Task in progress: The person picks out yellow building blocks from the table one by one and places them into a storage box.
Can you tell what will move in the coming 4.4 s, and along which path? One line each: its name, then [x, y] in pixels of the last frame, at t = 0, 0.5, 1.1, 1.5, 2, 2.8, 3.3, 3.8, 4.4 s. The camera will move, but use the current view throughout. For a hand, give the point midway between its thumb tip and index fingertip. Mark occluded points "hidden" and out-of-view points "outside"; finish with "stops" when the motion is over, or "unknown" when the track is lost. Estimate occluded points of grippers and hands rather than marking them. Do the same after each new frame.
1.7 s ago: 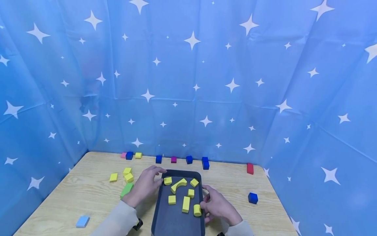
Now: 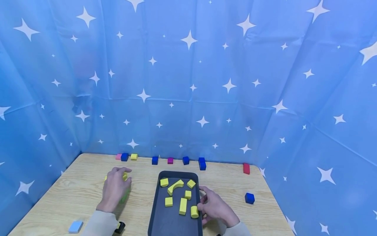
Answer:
yellow cube block: [125, 177] [124, 178] [124, 178] [124, 178] [124, 178] [132, 177] [137, 179] [146, 183] [154, 185]
left hand: [134, 176] [132, 178] [131, 178] [132, 178] [132, 177] [140, 177] [146, 179] [153, 183] [162, 186]

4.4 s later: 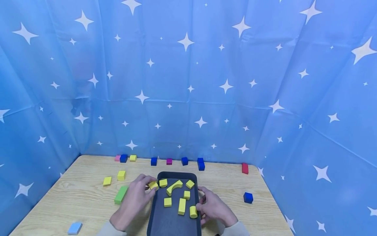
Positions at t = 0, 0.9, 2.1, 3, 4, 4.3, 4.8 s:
yellow cube block: [153, 186] [159, 187] [161, 193] stops
left hand: [160, 186] [167, 188] [169, 190] [154, 181] [142, 164] stops

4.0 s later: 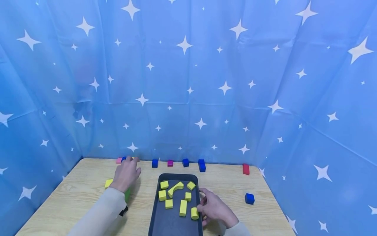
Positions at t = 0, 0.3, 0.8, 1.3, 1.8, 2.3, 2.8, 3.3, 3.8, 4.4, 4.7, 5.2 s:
yellow cylinder block: [133, 159] [133, 159] [133, 159] [134, 159] [138, 163] [142, 166] [143, 171] [145, 172] [148, 174] [156, 181] [160, 187] [166, 198]
left hand: [143, 165] [142, 164] [142, 164] [143, 163] [144, 164] [146, 167] [147, 171] [151, 172] [154, 174] [163, 181] [167, 188] [175, 200]

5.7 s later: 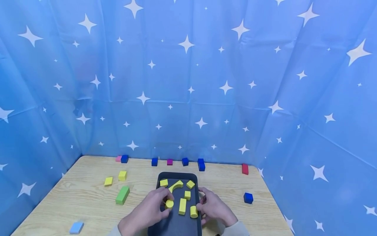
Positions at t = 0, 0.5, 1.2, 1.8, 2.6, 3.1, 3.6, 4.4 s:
yellow cylinder block: [169, 205] [171, 210] [173, 213] stops
left hand: [178, 207] [179, 213] [179, 207] [172, 196] [151, 179] [137, 173] [134, 173] [132, 177]

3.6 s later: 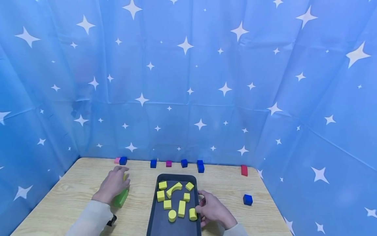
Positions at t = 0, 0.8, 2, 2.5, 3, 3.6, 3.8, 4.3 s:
yellow cube block: [125, 176] [125, 178] [128, 178] [134, 178] [145, 184] [156, 196] [158, 202] [161, 208]
left hand: [132, 175] [131, 179] [134, 179] [142, 180] [152, 186] [164, 198] [167, 203] [169, 210]

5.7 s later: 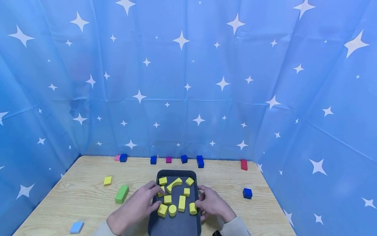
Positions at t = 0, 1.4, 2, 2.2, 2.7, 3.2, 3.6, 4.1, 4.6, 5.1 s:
flat yellow square block: [108, 180] [108, 180] [108, 180] [108, 180] [108, 180] [110, 179] [110, 180] [110, 181] [113, 179] [119, 179]
left hand: [167, 200] [134, 176] [124, 174] [122, 174] [119, 177] [117, 181] [117, 183] [116, 183] [120, 180] [127, 180]

